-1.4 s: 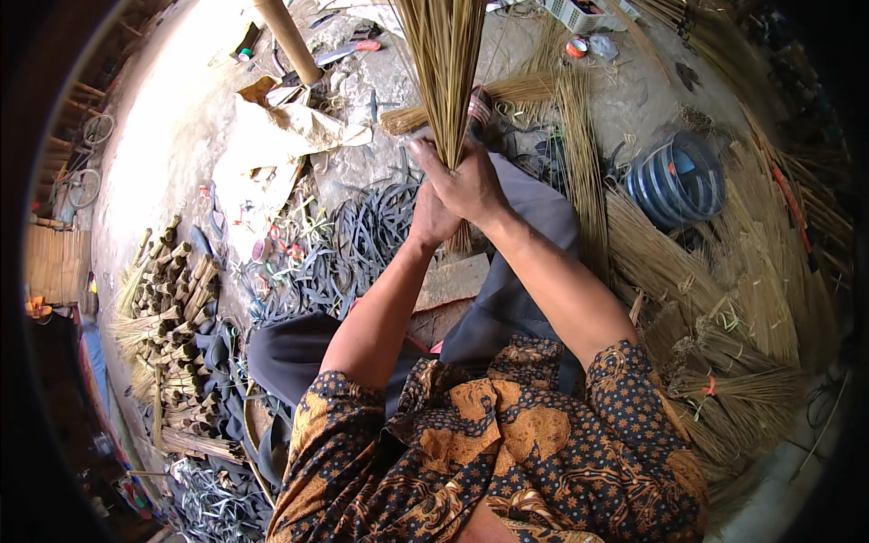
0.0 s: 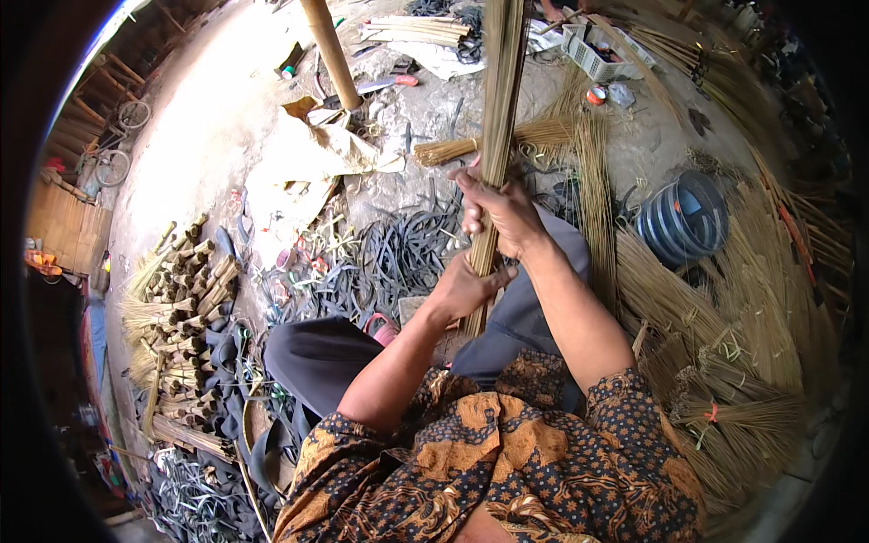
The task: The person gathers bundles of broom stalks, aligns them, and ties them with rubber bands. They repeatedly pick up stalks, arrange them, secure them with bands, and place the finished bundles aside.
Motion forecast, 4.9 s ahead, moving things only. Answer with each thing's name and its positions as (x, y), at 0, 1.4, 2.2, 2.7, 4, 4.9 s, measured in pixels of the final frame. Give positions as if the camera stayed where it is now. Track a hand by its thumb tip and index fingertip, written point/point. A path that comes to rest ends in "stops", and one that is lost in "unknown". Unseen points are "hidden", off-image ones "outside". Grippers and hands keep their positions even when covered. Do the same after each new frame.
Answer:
tan broom stalk bundle: (498, 136) (371, 157) (358, 161) (484, 126) (352, 174) (443, 132)
dark rubber strip: hidden hidden hidden hidden (427, 273) (386, 200)
left hand: (516, 277)/(503, 271) (436, 202)/(430, 218) (434, 201)/(428, 210) (491, 285)/(490, 282) (354, 220)/(343, 220) (386, 223)/(369, 213)
right hand: (465, 177)/(459, 175) (523, 177)/(493, 162) (513, 196)/(463, 198) (446, 184)/(441, 195) (424, 273)/(428, 273) (391, 204)/(391, 189)

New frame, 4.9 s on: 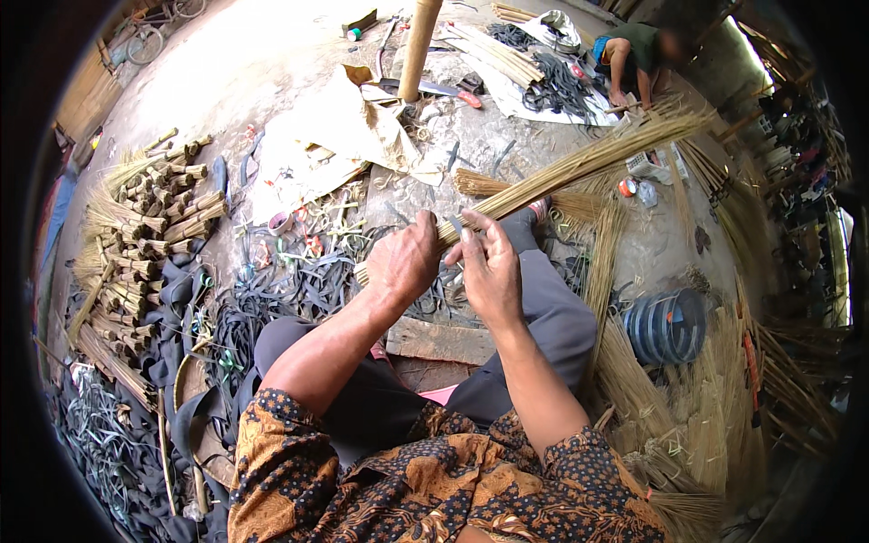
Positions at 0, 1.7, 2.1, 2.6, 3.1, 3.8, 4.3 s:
tan broom stalk bundle: (536, 186) (519, 211) (508, 177) (572, 250) (552, 199) (531, 198) (553, 200)
dark rubber strip: (456, 225) (446, 251) (445, 258) (475, 303) (444, 243) (458, 256) (466, 258)
left hand: (436, 244)/(421, 225) (440, 265)/(430, 264) (435, 243)/(420, 236) (489, 345)/(479, 339) (443, 272)/(435, 255) (457, 286)/(444, 265) (466, 273)/(443, 255)
right hand: (463, 232)/(463, 216) (445, 249)/(443, 261) (471, 300)/(468, 314) (482, 286)/(480, 278) (452, 224)/(447, 252) (476, 280)/(469, 284) (485, 282)/(477, 288)

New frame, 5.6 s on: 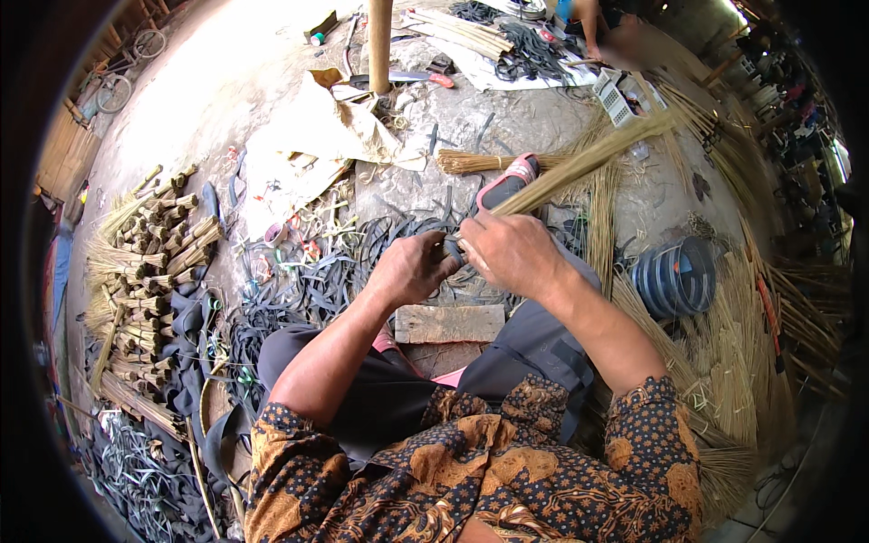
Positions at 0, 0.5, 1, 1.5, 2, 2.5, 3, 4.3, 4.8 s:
tan broom stalk bundle: (546, 185) (490, 129) (476, 122) (445, 111) (411, 132) (434, 171) (402, 191) (386, 188) (320, 199)
dark rubber strip: (452, 247) (448, 206) (442, 202) (461, 209) (460, 246) (476, 278) (462, 290) (432, 264) (367, 246)
left hand: (457, 263)/(438, 256) (457, 208)/(454, 213) (449, 206)/(447, 208) (462, 183)/(462, 171) (462, 157)/(458, 186) (481, 184)/(465, 211) (463, 256)/(454, 274) (448, 261)/(431, 251) (387, 244)/(356, 235)
right hand: (472, 245)/(477, 237) (466, 227)/(478, 227) (458, 223)/(472, 205) (440, 266)/(455, 235) (447, 298)/(460, 294) (462, 338)/(465, 329) (556, 288)/(564, 270) (553, 298)/(553, 293) (554, 293)/(557, 289)

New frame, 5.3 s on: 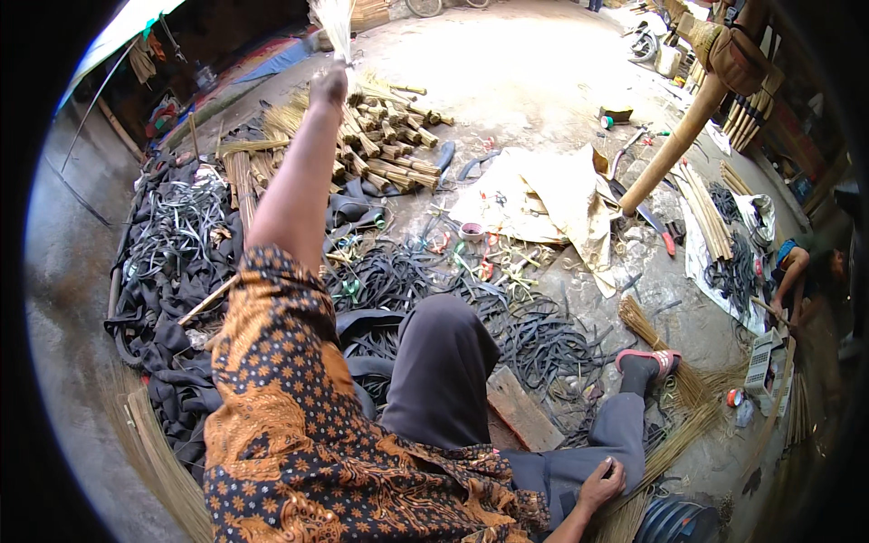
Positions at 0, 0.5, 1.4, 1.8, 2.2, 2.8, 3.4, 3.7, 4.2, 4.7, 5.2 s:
greenish broom stalk bundle: hidden hidden hidden hidden hidden hidden (712, 479) (713, 485) (707, 479) (732, 492) (725, 494)
pale straw tie: hidden hidden outside outside outside outside (590, 520) (615, 505) (619, 490) (669, 479) (703, 489)
left hand: (341, 59)/(332, 74) (580, 203)/(574, 206) (593, 284)/(586, 284) (588, 284)/(581, 285) (590, 286)/(582, 286) (660, 357)/(658, 352) (735, 451)/(727, 455) (762, 441)/(748, 445) (777, 407)/(781, 420) (749, 478)/(739, 478) (639, 482)/(656, 473)
right hand: (609, 460)/(610, 461) (633, 487)/(636, 484) outside outside outside outside (593, 508)/(607, 515) (610, 498)/(628, 505) (613, 486)/(638, 484) (658, 478)/(681, 479) (718, 471)/(722, 471)

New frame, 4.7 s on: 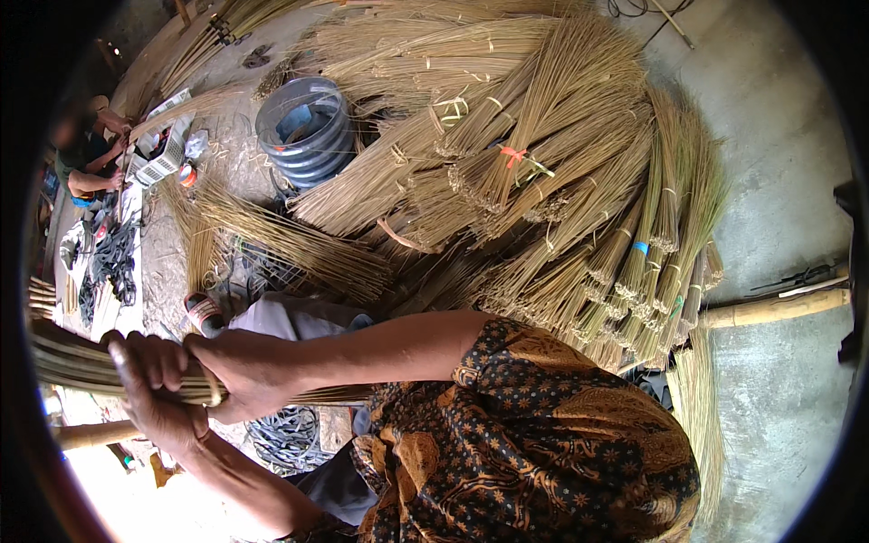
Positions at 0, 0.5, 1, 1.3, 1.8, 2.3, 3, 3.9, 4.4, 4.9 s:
greenish broom stalk bundle: (136, 373) (155, 303) (181, 414) (177, 521) (251, 419) (265, 406) (264, 407) (207, 464) (193, 418) (191, 415)
thin bunch of greenish stalks: hidden hidden hidden hidden hidden hidden hidden (292, 206) (233, 302) (233, 302)
pale straw tie: (213, 388) (180, 338) hidden hidden hidden hidden hidden hidden hidden hidden
left hand: (117, 350)/(131, 340) (251, 368)/(232, 353) (249, 538)/(234, 539) (235, 525)/(243, 531) (300, 399)/(304, 399) (302, 400)/(305, 395) (301, 406)/(305, 401) (244, 446)/(254, 455) (252, 413)/(251, 414) (266, 395)/(254, 391)
right hand: (223, 421)/(202, 368) (156, 363)/(155, 327) (375, 80)/(364, 88) (239, 327)/(235, 308) (280, 405)/(299, 403) (289, 396)/(299, 391) (296, 401)/(302, 379) (314, 232)/(323, 218) (182, 364)/(182, 346) (196, 451)/(194, 450)

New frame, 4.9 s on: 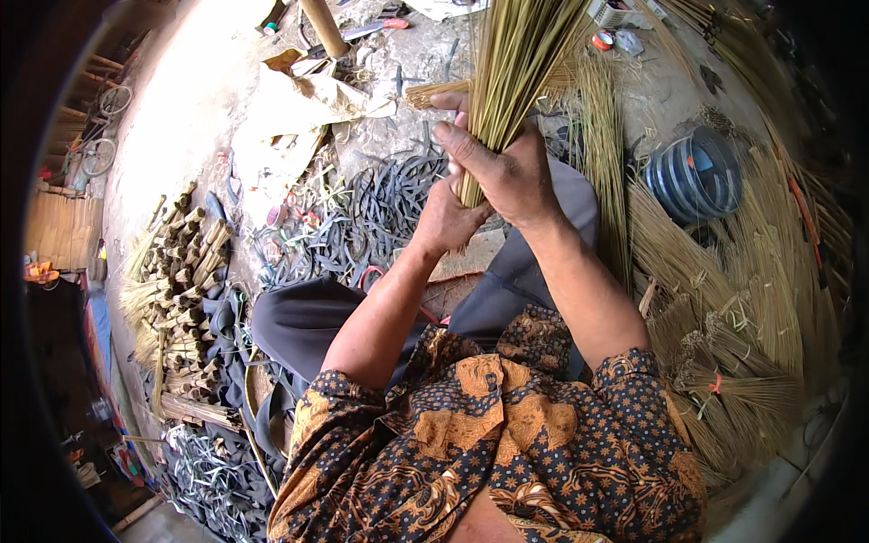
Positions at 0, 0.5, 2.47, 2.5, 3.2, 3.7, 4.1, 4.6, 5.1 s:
greenish broom stalk bundle: (492, 122) (463, 127) (559, 106) (560, 104) (562, 105) (559, 101) (573, 96) (529, 95) (456, 109)
left hand: (495, 203)/(489, 185) (484, 216)/(478, 193) (469, 222)/(457, 210) (467, 227)/(460, 225) (477, 233)/(473, 233) (479, 231)/(473, 226) (474, 237)/(468, 234) (508, 211)/(480, 153) (495, 205)/(493, 192)
right hand: (447, 132)/(436, 124) (437, 189)/(428, 176) (539, 58)/(529, 61) (544, 56)/(534, 58) (546, 51)/(538, 54) (537, 53)/(529, 55) (565, 40)/(552, 43) (498, 43)/(484, 49) (427, 133)/(425, 129)

